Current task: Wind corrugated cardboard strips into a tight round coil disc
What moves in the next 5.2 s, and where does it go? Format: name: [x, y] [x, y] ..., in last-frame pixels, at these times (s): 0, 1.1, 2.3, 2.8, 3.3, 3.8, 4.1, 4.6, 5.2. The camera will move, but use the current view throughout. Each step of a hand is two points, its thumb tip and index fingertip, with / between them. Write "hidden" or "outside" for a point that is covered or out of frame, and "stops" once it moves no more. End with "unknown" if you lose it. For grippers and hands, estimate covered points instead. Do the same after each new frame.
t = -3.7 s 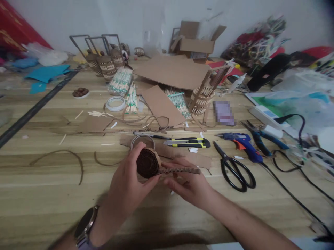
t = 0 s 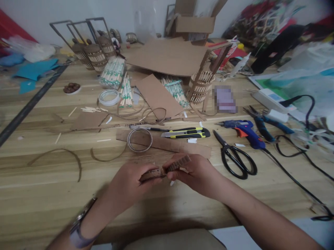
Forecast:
coiled corrugated cardboard disc: [153, 174] [156, 181] [156, 163] [141, 160] [142, 162] [153, 186] [154, 188] [152, 178] [155, 181]
thin, nearly used-up tape roll: [140, 140] [140, 140] [140, 140] [140, 140] [140, 139] [153, 148] [157, 149] [150, 144] [152, 146]
left hand: [160, 176]/[163, 177] [151, 181]/[164, 162] [163, 170]/[158, 149] [149, 165]/[146, 144] [146, 175]/[147, 142] [152, 204]/[165, 168] [151, 203]/[165, 167] [149, 189]/[159, 159] [149, 188]/[162, 162]
right hand: [165, 172]/[161, 176] [163, 182]/[165, 188] [161, 164]/[175, 179] [157, 170]/[156, 168] [151, 149]/[147, 149] [167, 152]/[162, 143] [170, 149]/[168, 131] [179, 142]/[172, 139] [172, 148]/[163, 143]

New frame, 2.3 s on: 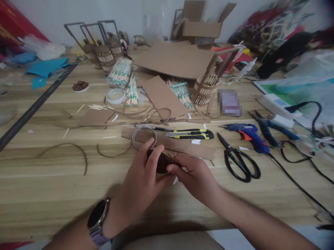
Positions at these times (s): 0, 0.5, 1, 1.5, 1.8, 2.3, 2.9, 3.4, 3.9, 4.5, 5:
coiled corrugated cardboard disc: [161, 161] [147, 157] [147, 160] [157, 183] [157, 185] [156, 176] [159, 179] [164, 180] [162, 182] [161, 164] [158, 163]
thin, nearly used-up tape roll: [144, 138] [144, 138] [145, 138] [159, 146] [162, 147] [156, 142] [157, 145] [158, 146] [161, 147] [156, 141] [156, 141]
small piece of white double-sided tape: hidden hidden hidden hidden hidden hidden hidden hidden [184, 137] [178, 159] [178, 162]
left hand: [167, 168]/[163, 148] [154, 162]/[152, 142] [151, 172]/[153, 141] [155, 201]/[169, 166] [154, 200]/[169, 166] [153, 187]/[164, 158] [152, 186]/[166, 160] [160, 187]/[171, 159] [161, 188]/[168, 158] [164, 175]/[163, 147] [163, 174]/[162, 146]
right hand: [166, 162]/[179, 177] [163, 167]/[161, 166] [155, 148]/[151, 147] [171, 151]/[167, 142] [175, 148]/[173, 131] [183, 141]/[177, 138] [177, 147]/[167, 142] [177, 147]/[173, 150] [188, 137]/[188, 139] [181, 161]/[179, 158] [182, 171]/[178, 161]

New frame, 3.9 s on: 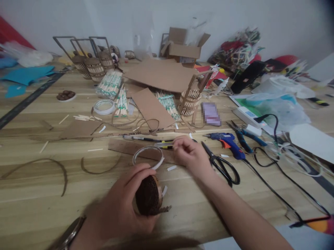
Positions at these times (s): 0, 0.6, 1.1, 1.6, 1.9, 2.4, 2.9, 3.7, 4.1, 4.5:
coiled corrugated cardboard disc: [149, 196] [148, 177] [146, 176] [148, 179] [148, 180] [149, 183] [149, 186] [146, 178] [147, 181] [149, 181]
thin, nearly used-up tape roll: [148, 158] [144, 153] stops
small piece of white double-sided tape: [171, 147] [163, 171] [163, 174] [162, 175] [161, 174] [157, 179] [158, 181] [157, 182] [160, 180] [162, 179]
left hand: [148, 203]/[154, 170] [152, 188]/[150, 158] [150, 187]/[149, 158] [152, 191]/[150, 160] [152, 191]/[152, 160] [152, 197]/[153, 163] [151, 197]/[153, 164] [145, 187]/[150, 159] [150, 192]/[150, 160] [152, 192]/[153, 161]
right hand: [174, 147]/[174, 149] [165, 173]/[165, 169] [165, 184]/[163, 173] [160, 181]/[163, 175] [158, 178]/[162, 174] [158, 181]/[159, 177] [158, 187]/[158, 179] [158, 181]/[158, 184] [162, 198]/[164, 203] [165, 176]/[165, 173]

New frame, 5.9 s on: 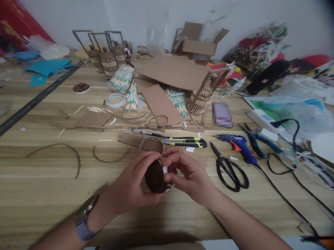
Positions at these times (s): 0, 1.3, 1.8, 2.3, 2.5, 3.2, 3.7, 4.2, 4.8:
coiled corrugated cardboard disc: [156, 177] [160, 184] [156, 176] [153, 172] [153, 172] [155, 168] stops
small piece of white double-sided tape: [165, 170] [169, 171] [166, 173] [163, 169] [162, 168] [162, 163] stops
left hand: [160, 189]/[162, 157] [164, 199]/[171, 164] [158, 185]/[162, 156] [153, 178]/[160, 151] [153, 176]/[159, 151] [156, 172]/[156, 151] [156, 172]/[157, 152] stops
right hand: [163, 177]/[163, 168] [168, 177]/[168, 164] [164, 185]/[166, 175] [164, 178]/[156, 163] [169, 165]/[164, 155] [166, 166]/[164, 171] stops

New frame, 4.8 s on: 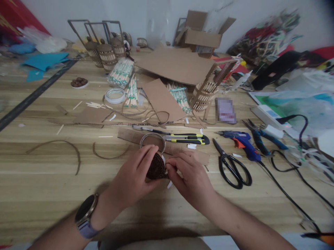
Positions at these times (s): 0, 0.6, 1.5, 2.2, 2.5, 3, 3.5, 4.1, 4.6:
coiled corrugated cardboard disc: [156, 167] [155, 164] [153, 163] [151, 163] [153, 174] [148, 177] [150, 182] [148, 196] [157, 170]
small piece of white double-sided tape: [164, 160] [163, 157] [178, 162] hidden hidden hidden hidden hidden hidden
left hand: [159, 171]/[159, 149] [158, 168]/[156, 147] [154, 170]/[155, 146] [156, 173]/[154, 145] [157, 172]/[157, 154] [155, 158]/[150, 161] [157, 174]/[153, 171] [158, 162]/[163, 170] [157, 168]/[157, 159]
right hand: [169, 162]/[166, 170] [170, 162]/[166, 165] [176, 163]/[172, 165] [169, 168]/[169, 170] [174, 169]/[174, 172] [170, 175]/[171, 176] [164, 181]/[167, 182] [157, 202]/[156, 168] [165, 167]/[168, 169]

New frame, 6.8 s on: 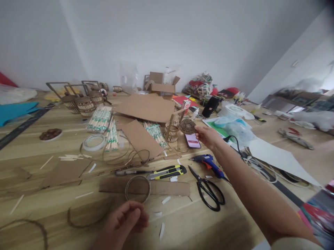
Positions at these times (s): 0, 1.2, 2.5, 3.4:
coiled corrugated cardboard disc: hidden [137, 238] [127, 222] [135, 220]
long narrow corrugated cardboard strip: [117, 169] [76, 173] hidden [150, 197]
left hand: [139, 207]/[142, 212] outside/[157, 224] [103, 219]/[141, 199] [121, 219]/[144, 199]

